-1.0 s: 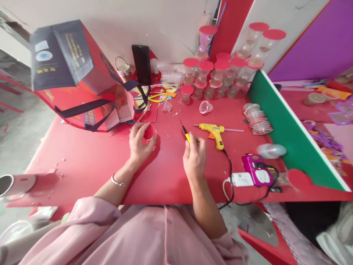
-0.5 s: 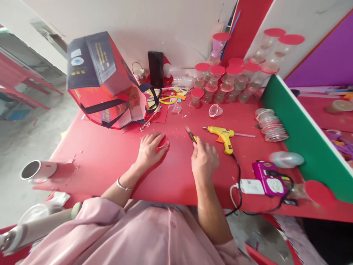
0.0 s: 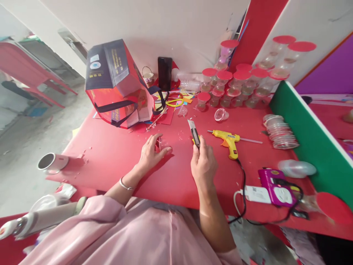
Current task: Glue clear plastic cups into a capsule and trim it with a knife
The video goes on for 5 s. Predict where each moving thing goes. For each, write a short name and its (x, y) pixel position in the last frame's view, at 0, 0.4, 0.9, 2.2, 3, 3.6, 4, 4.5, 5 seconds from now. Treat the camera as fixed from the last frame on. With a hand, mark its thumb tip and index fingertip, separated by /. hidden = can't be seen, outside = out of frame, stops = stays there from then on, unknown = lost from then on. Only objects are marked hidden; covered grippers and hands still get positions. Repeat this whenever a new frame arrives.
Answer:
yellow and black utility knife: (195, 135) (189, 138) (188, 143) (185, 144) (186, 145) (188, 147) (187, 146) (186, 147) (189, 147)
small clear plastic cup capsule with red end: (161, 145) (155, 142) (161, 141) (131, 137) (178, 152) (175, 152) (174, 152) (173, 153) (145, 141)
left hand: (168, 147)/(162, 135) (162, 145)/(156, 135) (168, 145)/(160, 131) (140, 141)/(133, 130) (180, 162)/(177, 139) (172, 148)/(173, 146) (171, 148)/(173, 145) (172, 151)/(172, 147) (155, 145)/(150, 136)
right hand: (196, 147)/(200, 137) (191, 148)/(194, 138) (190, 153)/(193, 141) (188, 154)/(190, 143) unknown

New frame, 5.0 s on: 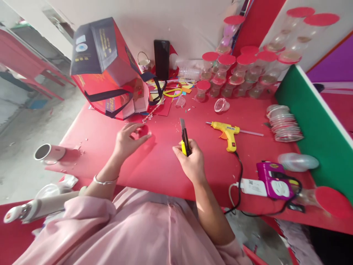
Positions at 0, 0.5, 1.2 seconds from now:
small clear plastic cup capsule with red end: (141, 132) (138, 128) (139, 122)
left hand: (151, 136)/(146, 127) (137, 125)/(139, 123) (137, 125)/(139, 119)

